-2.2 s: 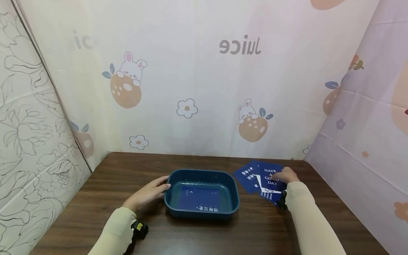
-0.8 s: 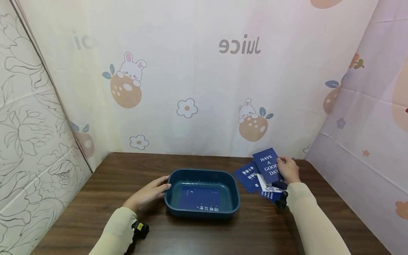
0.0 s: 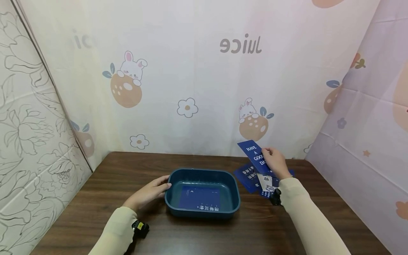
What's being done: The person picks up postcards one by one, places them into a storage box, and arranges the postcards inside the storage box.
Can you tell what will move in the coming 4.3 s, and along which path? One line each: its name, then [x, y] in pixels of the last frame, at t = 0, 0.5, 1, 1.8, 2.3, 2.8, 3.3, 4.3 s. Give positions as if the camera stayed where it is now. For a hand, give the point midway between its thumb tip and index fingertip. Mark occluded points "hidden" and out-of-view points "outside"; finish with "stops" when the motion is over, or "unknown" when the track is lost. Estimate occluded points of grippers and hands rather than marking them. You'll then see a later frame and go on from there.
blue "HAVE A GOOD DAY" postcard: [256, 157] [241, 156] [228, 160] [213, 170] [207, 179] [202, 188] [202, 193] [202, 198]
right hand: [270, 149] [255, 147] [240, 148] [223, 158] [212, 166] [208, 175] [206, 181] [205, 188]

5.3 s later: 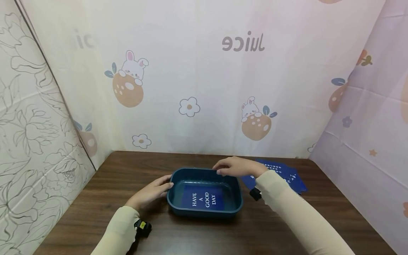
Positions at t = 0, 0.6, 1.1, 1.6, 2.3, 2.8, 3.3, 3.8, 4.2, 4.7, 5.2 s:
blue postcard with three lines of small Chinese text: [275, 168] [275, 168] [275, 168] [275, 168] [275, 168] [270, 173] [270, 174] [270, 173] [273, 172] [270, 171] [264, 170]
right hand: [222, 172] [249, 170] [268, 171] [275, 168] [278, 170] [274, 175] [274, 174] [275, 173] [276, 168] [277, 161] [273, 159]

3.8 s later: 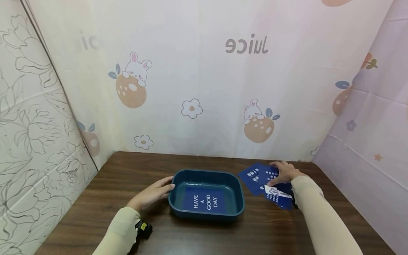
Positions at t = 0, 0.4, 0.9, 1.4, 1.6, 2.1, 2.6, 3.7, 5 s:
blue postcard with three lines of small Chinese text: [273, 176] [276, 175] [274, 174] [267, 173] [266, 173] [259, 171] [246, 173] [216, 178] [208, 195]
right hand: [278, 176] [278, 171] [280, 164] [275, 161] [273, 161] [265, 158] [249, 160] [219, 164] [211, 183]

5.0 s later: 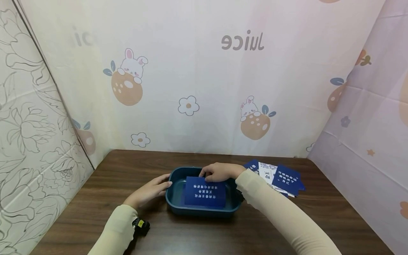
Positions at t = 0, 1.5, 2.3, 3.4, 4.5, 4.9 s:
right hand: [208, 180] [232, 166] [268, 170] [301, 179] [297, 180] [295, 179]

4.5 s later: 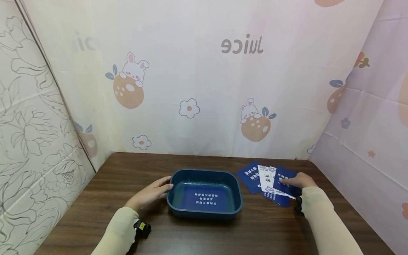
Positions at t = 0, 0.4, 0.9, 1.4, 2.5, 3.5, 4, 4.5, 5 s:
blue postcard with large Chinese quotation: [286, 182] [284, 181] [284, 180] [285, 178] [279, 172] [265, 167] [253, 166] [244, 169] [229, 174]
right hand: [298, 181] [296, 180] [298, 178] [301, 177] [296, 166] [277, 156] [262, 153] [252, 155] [232, 161]

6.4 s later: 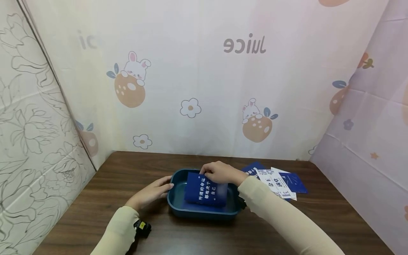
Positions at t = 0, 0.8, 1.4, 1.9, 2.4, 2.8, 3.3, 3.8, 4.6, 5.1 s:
blue postcard with large Chinese quotation: [207, 190] [205, 197] stops
right hand: [208, 176] [206, 182] [208, 186] [213, 179] [227, 168] [245, 166] [264, 171] [275, 173] [284, 184] [284, 180]

